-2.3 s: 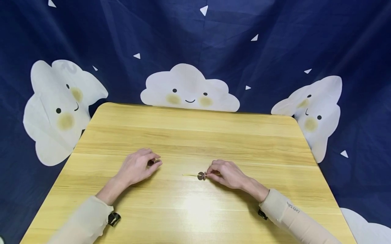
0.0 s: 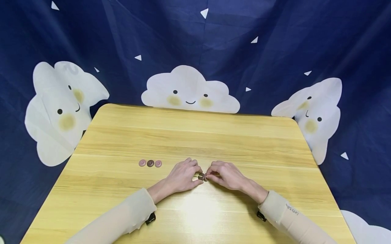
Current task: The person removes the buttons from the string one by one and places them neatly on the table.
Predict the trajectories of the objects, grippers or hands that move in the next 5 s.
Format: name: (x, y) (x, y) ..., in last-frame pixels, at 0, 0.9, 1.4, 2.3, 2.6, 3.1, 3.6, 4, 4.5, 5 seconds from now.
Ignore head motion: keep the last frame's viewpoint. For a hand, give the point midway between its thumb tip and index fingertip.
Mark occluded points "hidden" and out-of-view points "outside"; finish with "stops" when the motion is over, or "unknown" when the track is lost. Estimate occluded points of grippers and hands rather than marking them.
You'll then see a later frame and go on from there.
dark brown button: (201, 177) (200, 176) (199, 176) (199, 176) (199, 177) (196, 175) (192, 175) (189, 174) (186, 174) (181, 174)
left hand: (201, 180) (200, 179) (199, 180) (199, 180) (198, 180) (196, 179) (192, 179) (189, 178) (185, 178) (180, 178)

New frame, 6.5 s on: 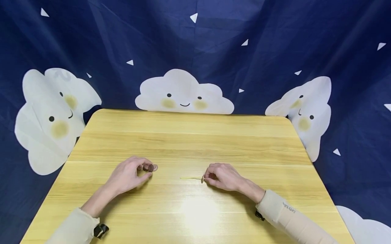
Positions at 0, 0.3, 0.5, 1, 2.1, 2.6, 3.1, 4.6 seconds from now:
dark brown button: (150, 168) (144, 167) (139, 166) (130, 166) stops
left hand: (150, 172) (142, 170) (138, 169) (129, 169) (128, 170) (128, 170) (128, 169) (168, 175)

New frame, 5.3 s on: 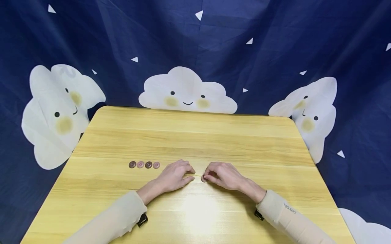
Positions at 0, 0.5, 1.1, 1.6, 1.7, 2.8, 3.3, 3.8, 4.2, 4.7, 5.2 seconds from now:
yellow string: (197, 176) (200, 176) (197, 177) (196, 178) (196, 178) (196, 178) (196, 178) (196, 178) (196, 178) (205, 177) (203, 175)
left hand: (193, 178) (197, 178) (193, 177) (192, 177) (192, 177) (200, 180) (203, 181) (203, 181) (202, 181) (201, 180) (197, 180)

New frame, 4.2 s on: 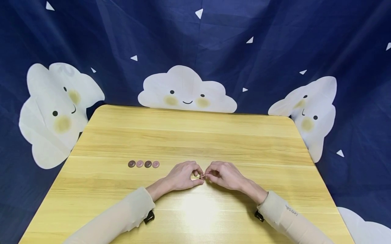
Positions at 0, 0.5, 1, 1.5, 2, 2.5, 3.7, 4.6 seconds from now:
pink button: (202, 177) (200, 177) (197, 175) (192, 174) (184, 172) (179, 170) (166, 164) (163, 164)
yellow string: (196, 178) (204, 176) (202, 175) (200, 174) stops
left hand: (201, 180) (200, 180) (196, 179) (191, 178) (184, 176) (178, 175) (166, 166) (163, 165)

